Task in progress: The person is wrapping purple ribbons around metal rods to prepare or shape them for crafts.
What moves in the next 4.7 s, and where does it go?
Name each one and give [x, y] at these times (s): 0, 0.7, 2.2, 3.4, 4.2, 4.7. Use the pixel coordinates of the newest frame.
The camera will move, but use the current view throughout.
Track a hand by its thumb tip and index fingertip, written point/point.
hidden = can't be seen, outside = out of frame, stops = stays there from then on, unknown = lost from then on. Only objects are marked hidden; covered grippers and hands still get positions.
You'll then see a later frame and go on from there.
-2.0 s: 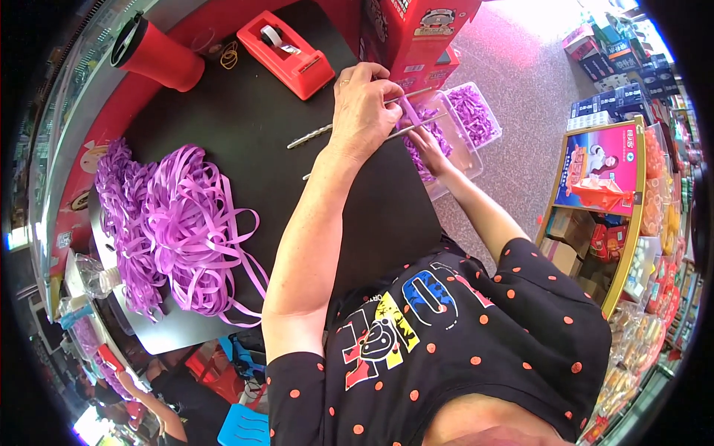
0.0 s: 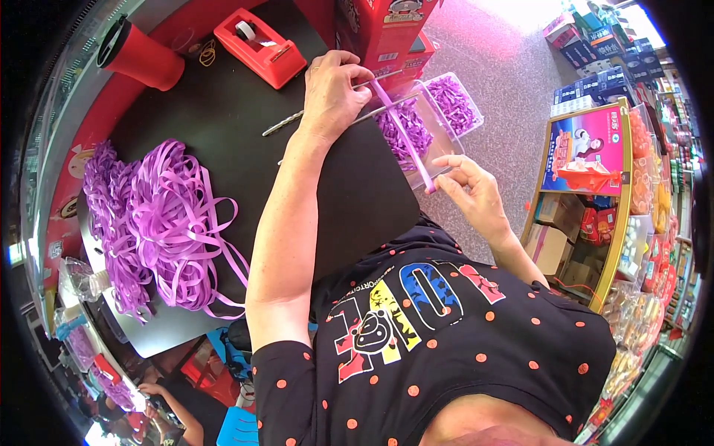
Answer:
purple ribbon: [402, 132] [405, 132] [380, 98] [383, 92] stops
piece of clear tape: hidden hidden hidden hidden [269, 33] [282, 40]
left hand: [364, 89]/[369, 76] [363, 89]/[368, 75] [361, 72]/[353, 60] [370, 107]/[401, 98] unknown
right hand: [441, 181]/[435, 165] [447, 180]/[442, 166] [406, 118]/[396, 115] [418, 71]/[409, 66] [274, 30]/[284, 34] [301, 40]/[302, 47]

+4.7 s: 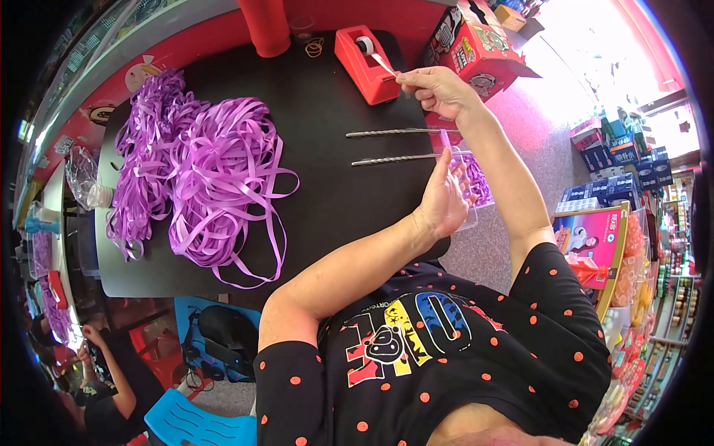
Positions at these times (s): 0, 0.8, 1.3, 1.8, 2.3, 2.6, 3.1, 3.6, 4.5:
piece of clear tape: [387, 68] [454, 143] [463, 171] [471, 181] [449, 142] [443, 143] hidden hidden hidden
left hand: [442, 148]/[452, 156] [458, 155]/[461, 158] [469, 172]/[459, 157] [467, 176]/[457, 158] [472, 175]/[454, 152] [469, 173]/[450, 155] [469, 176]/[443, 158] [468, 181]/[444, 160] [467, 193]/[448, 152]
right hand: [402, 76]/[399, 81] [455, 133]/[450, 137] [471, 177]/[464, 170] [477, 183]/[473, 181] [452, 140]/[452, 143] [445, 140]/[450, 143] [446, 143]/[451, 147] [443, 148]/[423, 141] [453, 142]/[444, 145]

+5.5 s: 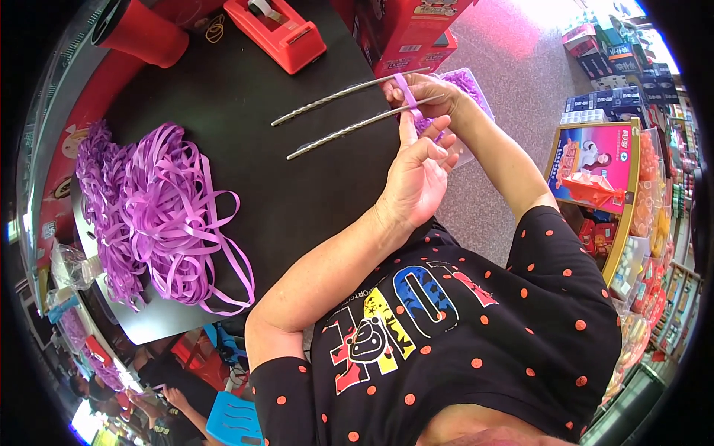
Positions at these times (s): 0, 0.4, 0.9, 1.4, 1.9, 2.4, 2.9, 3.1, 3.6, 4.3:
left hand: [443, 151]/[419, 104] [445, 152]/[414, 108] [443, 149]/[412, 106] [446, 144]/[422, 98] [301, 244]/[309, 219] [215, 220]/[206, 214] [180, 268]/[182, 285] [158, 253]/[152, 252] [197, 225]/[188, 217] unknown
right hand: [398, 94]/[382, 96] [436, 89]/[432, 86] [432, 96]/[412, 90] [415, 70]/[405, 52] [435, 68]/[430, 64] [452, 94]/[447, 86] [465, 101]/[457, 89] [434, 125]/[422, 115] [388, 173]/[379, 170] [408, 161]/[398, 156]

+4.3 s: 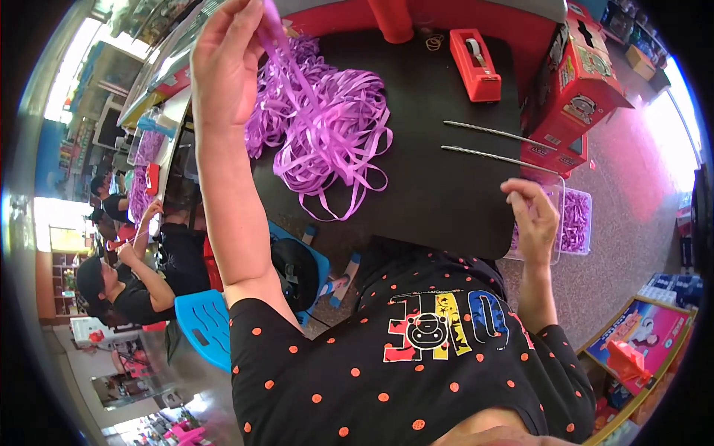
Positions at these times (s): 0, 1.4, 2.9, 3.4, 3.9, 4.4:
purple ribbon: [279, 50] [368, 90] [535, 149] [527, 151] [524, 155] [524, 158]
left hand: [242, 10]/outside [469, 288]/[473, 284] [541, 135]/[533, 132] [529, 136]/[531, 129] [529, 143]/[527, 136] [529, 143]/[527, 137]
right hand: [514, 194]/[510, 187] [339, 27]/[333, 36] [543, 163]/[535, 163] [526, 159]/[518, 158] [535, 154]/[531, 144] [525, 159]/[524, 153]

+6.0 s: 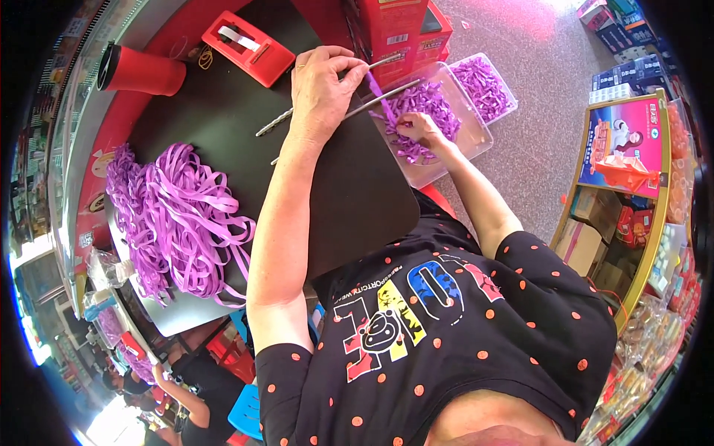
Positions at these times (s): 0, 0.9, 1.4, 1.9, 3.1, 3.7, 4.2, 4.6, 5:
purple ribbon: [382, 100] [375, 97] [379, 99] [378, 100] [384, 113] [406, 142] [435, 163] [399, 46] [350, 27]
left hand: [368, 70]/[362, 65] [362, 70]/[355, 64] [363, 70]/[358, 65] [361, 70]/[354, 64] [360, 69]/[353, 60] [358, 59]/[354, 57] [361, 56]/[358, 53] [366, 59]/[360, 57] [360, 67]/[363, 65]
right hand: [395, 129]/[393, 121] [400, 95]/[390, 95] [394, 123]/[395, 118] [392, 121]/[395, 122] [409, 161]/[408, 156] [447, 228]/[441, 218] [491, 262]/[491, 254] outside outside

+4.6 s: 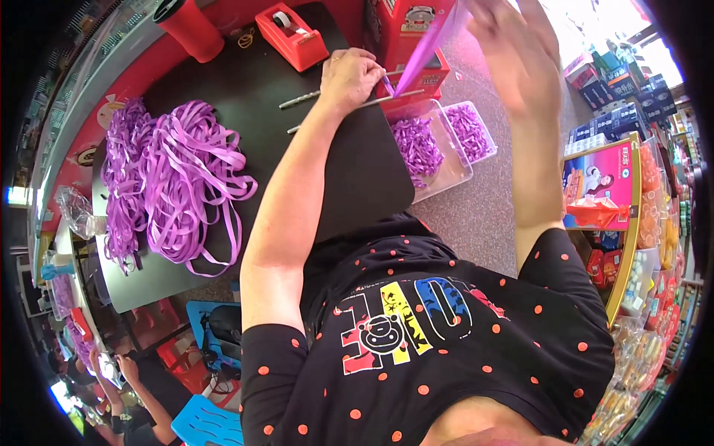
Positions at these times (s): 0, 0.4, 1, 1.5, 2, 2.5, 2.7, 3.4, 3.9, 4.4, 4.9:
purple ribbon: [419, 56] [379, 42] [371, 60] [391, 102] [392, 129] [410, 127] [408, 116] [383, 77] [380, 73] [390, 94] [398, 102]
left hand: [383, 72]/[377, 71] [378, 77]/[379, 77] [376, 84]/[376, 75] [382, 85]/[389, 76] [374, 87]/[380, 76] [375, 85]/[380, 76] [373, 86]/[378, 77] [374, 84]/[374, 72] [372, 83]/[368, 62] [369, 76]/[369, 59] [386, 91]/[394, 84]
right hand: [508, 16]/outside outside [358, 6]/[354, 1] [366, 59]/[361, 51] [422, 169]/[411, 161] [457, 171]/[448, 154] [458, 140]/[449, 119] [399, 24]/[377, 30] [402, 27]/[378, 27] [400, 98]/[389, 92] [418, 104]/[410, 96]

